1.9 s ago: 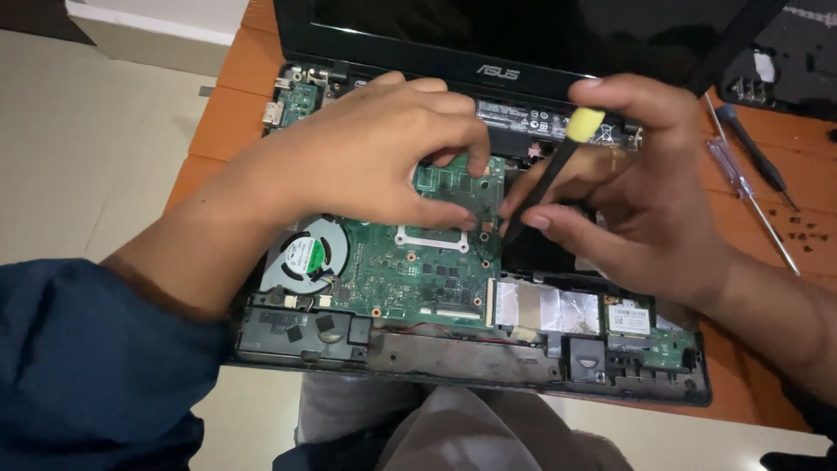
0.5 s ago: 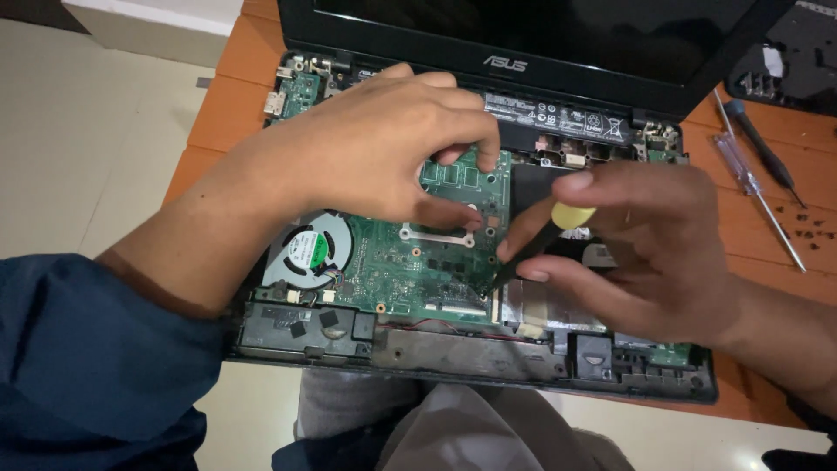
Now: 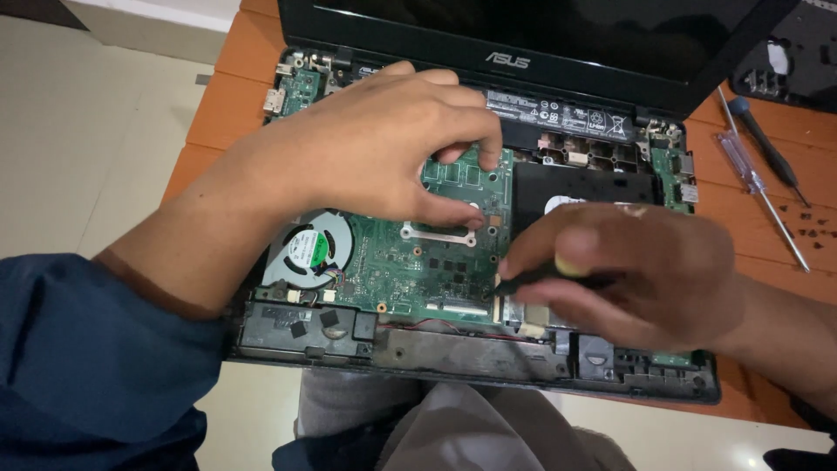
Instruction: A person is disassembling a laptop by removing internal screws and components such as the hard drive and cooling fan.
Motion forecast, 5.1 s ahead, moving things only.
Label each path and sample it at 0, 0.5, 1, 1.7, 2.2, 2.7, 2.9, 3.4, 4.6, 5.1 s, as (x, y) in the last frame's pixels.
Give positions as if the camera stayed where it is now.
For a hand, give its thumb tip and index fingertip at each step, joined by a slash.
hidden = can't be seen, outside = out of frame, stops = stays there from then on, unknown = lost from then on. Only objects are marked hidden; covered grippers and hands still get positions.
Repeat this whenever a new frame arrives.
black screwdriver with yellow cap: (539, 273) (535, 264) (532, 267) (536, 275) (536, 257) (541, 263) (564, 209) (419, 277) hidden hidden
left hand: (477, 235)/(477, 174) (478, 236)/(478, 172) (478, 234)/(477, 174) (480, 234)/(479, 174) (478, 236)/(479, 174) (481, 238)/(477, 174) (477, 237)/(476, 176) (470, 216)/(472, 177) (484, 233)/(480, 175) (398, 237)/(364, 233)
right hand: (535, 305)/(565, 223) (548, 267)/(543, 227) (528, 299)/(543, 226) (531, 303)/(553, 237) (530, 277)/(524, 213) (534, 278)/(528, 213) (550, 245)/(606, 146) (423, 308)/(418, 211) unknown

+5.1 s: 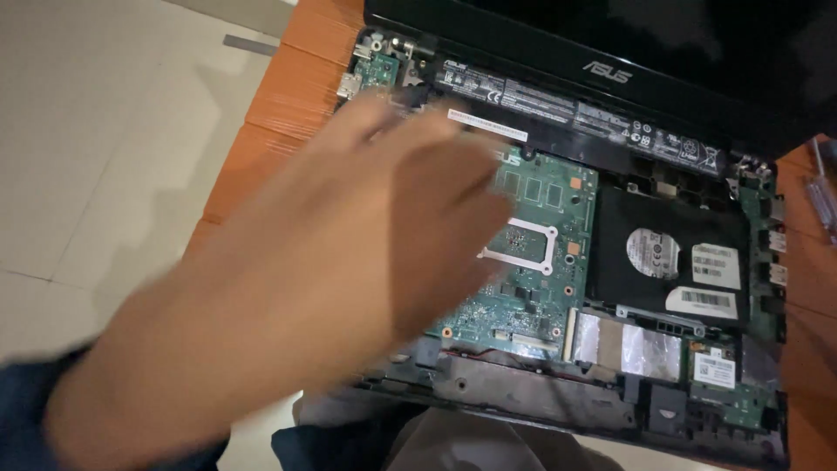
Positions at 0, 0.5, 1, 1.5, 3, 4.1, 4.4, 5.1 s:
black screwdriver with yellow cap: hidden (701, 343) (585, 391) (589, 392) (592, 351) (590, 350) (599, 354) (582, 353)
left hand: (492, 256)/(453, 246) (448, 405)/(420, 327) (456, 412)/(419, 330) (453, 413)/(417, 328) (448, 408)/(419, 324) (452, 409)/(419, 324) (452, 410)/(419, 325) (455, 430)/(451, 326)

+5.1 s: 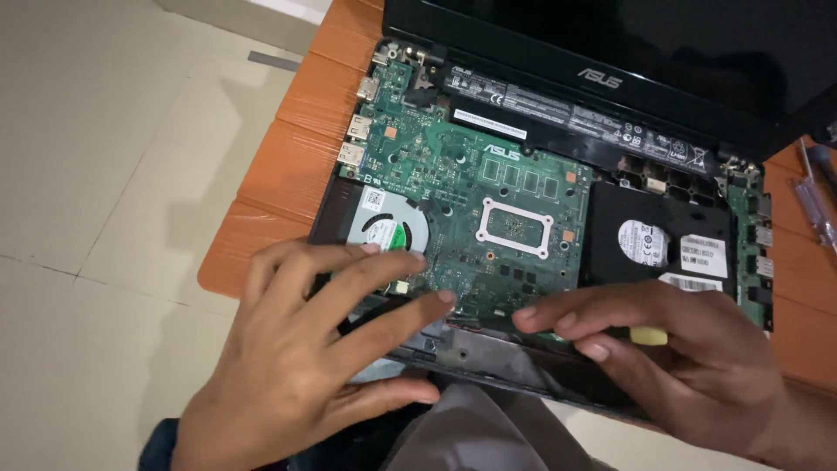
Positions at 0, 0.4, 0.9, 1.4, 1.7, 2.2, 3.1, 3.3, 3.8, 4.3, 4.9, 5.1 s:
black screwdriver with yellow cap: (569, 326) (592, 312) (615, 303) (566, 339) (563, 330) (565, 333) (598, 307) (578, 324) (582, 330) (613, 336) (609, 346) (598, 368)
left hand: (450, 390)/(447, 294) (413, 329)/(458, 299) (399, 308)/(436, 338) (345, 257)/(360, 282) (397, 310)/(399, 302) (441, 314)/(428, 318) (401, 278)/(428, 293) (376, 315)/(376, 316) (166, 322)/(184, 333) (155, 280)/(155, 253) (334, 328)/(328, 358) (378, 340)/(358, 367)
right hand: (598, 341)/(566, 319) (635, 321)/(611, 304) (657, 300)/(647, 284) (601, 360)/(562, 337) (593, 344)/(556, 322) (601, 348)/(565, 321) (631, 313)/(609, 290) (612, 336)/(590, 315) (611, 352)/(580, 316) (644, 351)/(610, 324) (646, 351)/(616, 334) (641, 385)/(606, 356)

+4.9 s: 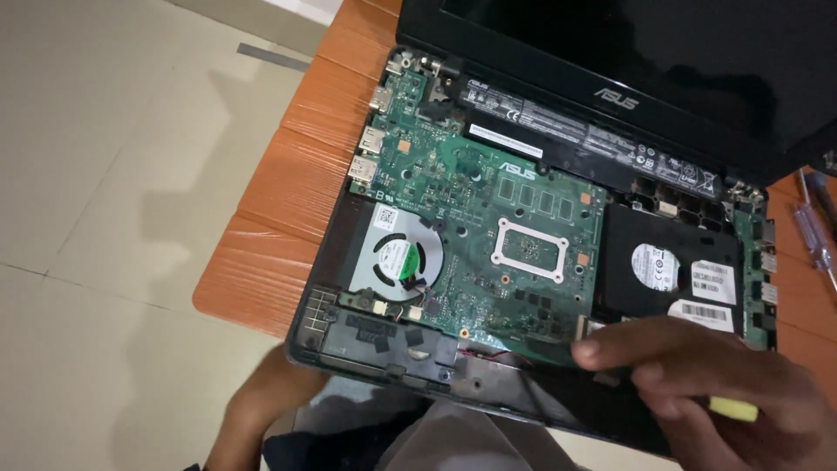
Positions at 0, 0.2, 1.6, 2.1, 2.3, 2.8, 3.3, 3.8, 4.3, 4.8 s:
black screwdriver with yellow cap: (628, 377) (615, 398) (647, 403) (587, 408) (582, 394) (593, 417) (590, 428) (611, 430) (630, 431) (616, 428)
left hand: (328, 340)/(321, 370) (375, 354)/(353, 381) (433, 436)/(391, 307) (427, 424)/(386, 307) (421, 423)/(384, 309) (428, 416)/(380, 312) (427, 418)/(378, 312) (430, 418)/(382, 313) (433, 422)/(388, 320) (440, 415)/(387, 330)
right hand: (665, 382)/(638, 366) (657, 416)/(625, 388) (715, 396)/(641, 345) (611, 469)/(584, 356) (598, 427)/(558, 351) outside/(580, 365) (628, 438)/(561, 370) outside/(489, 436) (710, 456)/(615, 380) (698, 449)/(616, 375)

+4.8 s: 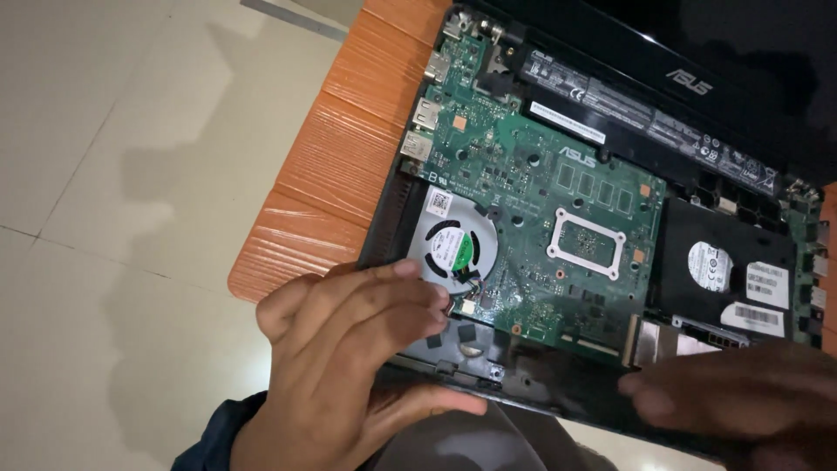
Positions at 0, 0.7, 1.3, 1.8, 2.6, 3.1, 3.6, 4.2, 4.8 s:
black screwdriver with yellow cap: (647, 421) (638, 420) (647, 411) (653, 413) (644, 416) (641, 413) (629, 414) (634, 421) (643, 420)
right hand: (735, 447)/(650, 369) (707, 438)/(614, 394) (689, 389)/(604, 363) (755, 437)/(677, 391) (720, 427)/(640, 381) (703, 427)/(645, 367) (691, 387)/(593, 362) (690, 424)/(608, 367) (696, 462)/(635, 409)

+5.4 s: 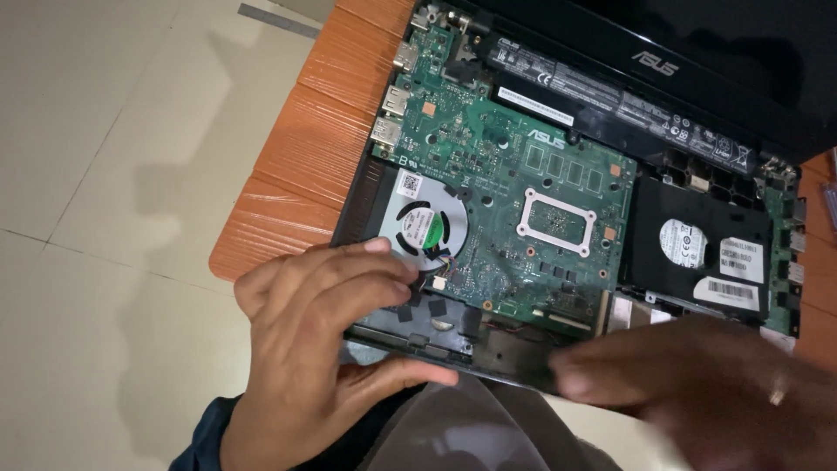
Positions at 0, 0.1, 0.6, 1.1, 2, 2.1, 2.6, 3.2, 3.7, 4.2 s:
black screwdriver with yellow cap: (615, 399) (646, 381) (641, 399) (623, 413) (605, 430) (604, 431) (610, 416) (678, 358) (806, 285) hidden
left hand: (459, 383)/(403, 297) (455, 382)/(402, 295) (459, 383)/(408, 298) (461, 380)/(408, 292) (450, 389)/(407, 289) (450, 389)/(407, 289) (446, 387)/(406, 285) (433, 370)/(355, 276) (350, 368)/(339, 381) (604, 255)/(597, 225)
right hand: (644, 433)/(635, 411) (733, 388)/(637, 369) (695, 357)/(605, 356) (673, 440)/(587, 373) outside/(568, 392) outside/(559, 397) outside/(587, 433) (719, 394)/(674, 357) outside/(770, 247) unknown

